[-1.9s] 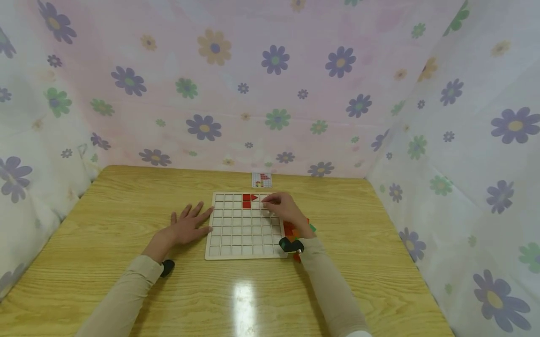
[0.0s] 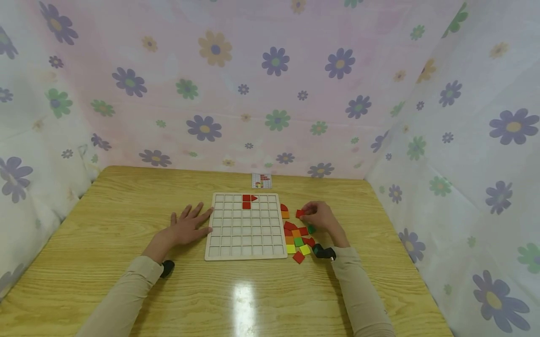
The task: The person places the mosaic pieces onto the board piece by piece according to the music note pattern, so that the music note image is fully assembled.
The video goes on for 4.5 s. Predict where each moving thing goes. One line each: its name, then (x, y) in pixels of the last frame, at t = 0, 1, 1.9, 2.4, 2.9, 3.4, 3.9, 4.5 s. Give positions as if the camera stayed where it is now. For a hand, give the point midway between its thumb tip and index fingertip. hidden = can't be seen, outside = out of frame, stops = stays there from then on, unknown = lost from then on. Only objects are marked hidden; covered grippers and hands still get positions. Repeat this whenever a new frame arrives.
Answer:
red square tile: (300, 213) (277, 212) (263, 213) (260, 210) (258, 207) stops
right hand: (307, 215) (283, 212) (270, 212) (267, 210) (265, 206) stops

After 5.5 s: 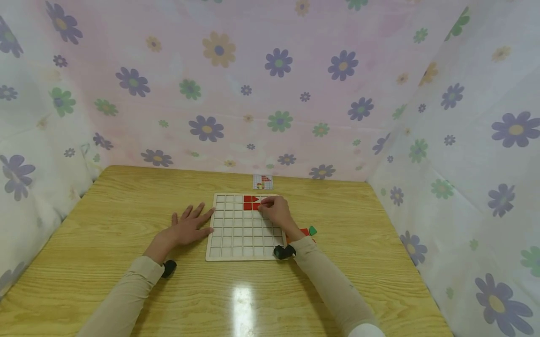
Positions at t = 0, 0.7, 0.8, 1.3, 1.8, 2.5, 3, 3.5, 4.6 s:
red triangle tile: hidden hidden (293, 227) (293, 227) (294, 224) (293, 220) (293, 220) (292, 218) (267, 204)
right hand: (264, 206) (283, 206) (287, 209) (300, 224) (300, 221) (297, 221) (298, 222) (295, 217) (272, 205)

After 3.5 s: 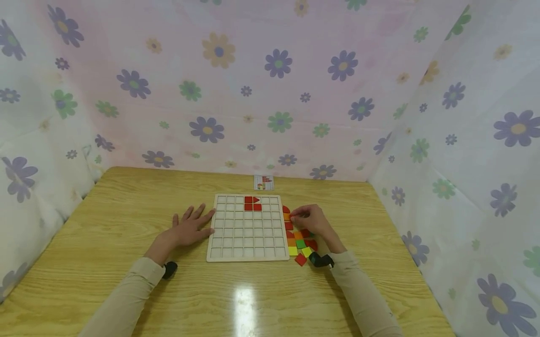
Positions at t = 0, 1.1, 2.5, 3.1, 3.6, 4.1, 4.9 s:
red triangle tile: (293, 218) (268, 205) stops
right hand: (296, 218) (273, 206) (270, 208) (270, 206) (284, 205) (294, 227) (294, 226)

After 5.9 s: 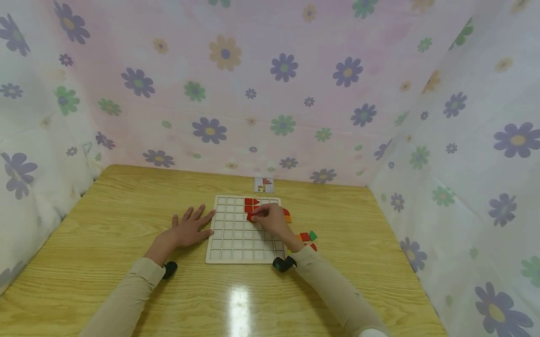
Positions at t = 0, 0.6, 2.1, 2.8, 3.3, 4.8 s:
red square tile: (305, 237) (305, 237) (305, 237) (305, 237) (304, 232) (293, 218)
right hand: (256, 218) (254, 215) (259, 214) (298, 230) (308, 233) (297, 219)

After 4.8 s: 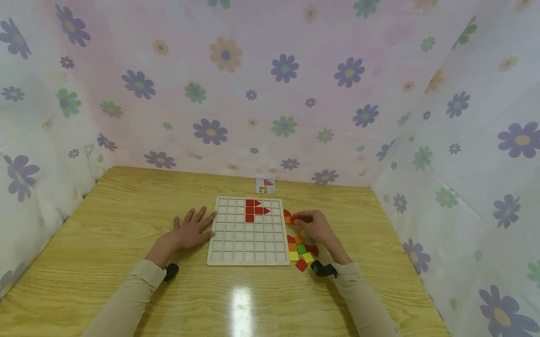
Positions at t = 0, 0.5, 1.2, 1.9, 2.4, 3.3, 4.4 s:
red square tile: (294, 219) (271, 227) (262, 221) (259, 218) stops
right hand: (298, 221) (279, 227) (269, 222) (265, 218) stops

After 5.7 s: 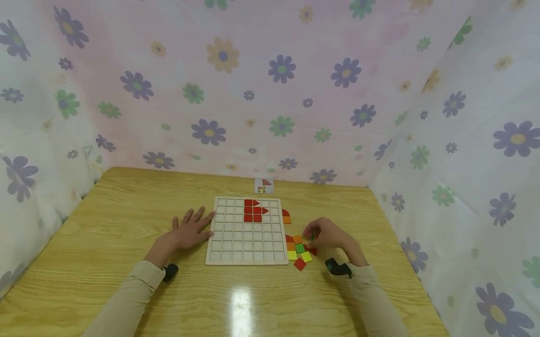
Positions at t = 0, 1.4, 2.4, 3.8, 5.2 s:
red square tile: (300, 264) (298, 248) (290, 240) (267, 218) (267, 219)
right hand: (310, 242) (303, 249) (295, 240) (274, 217) (276, 217)

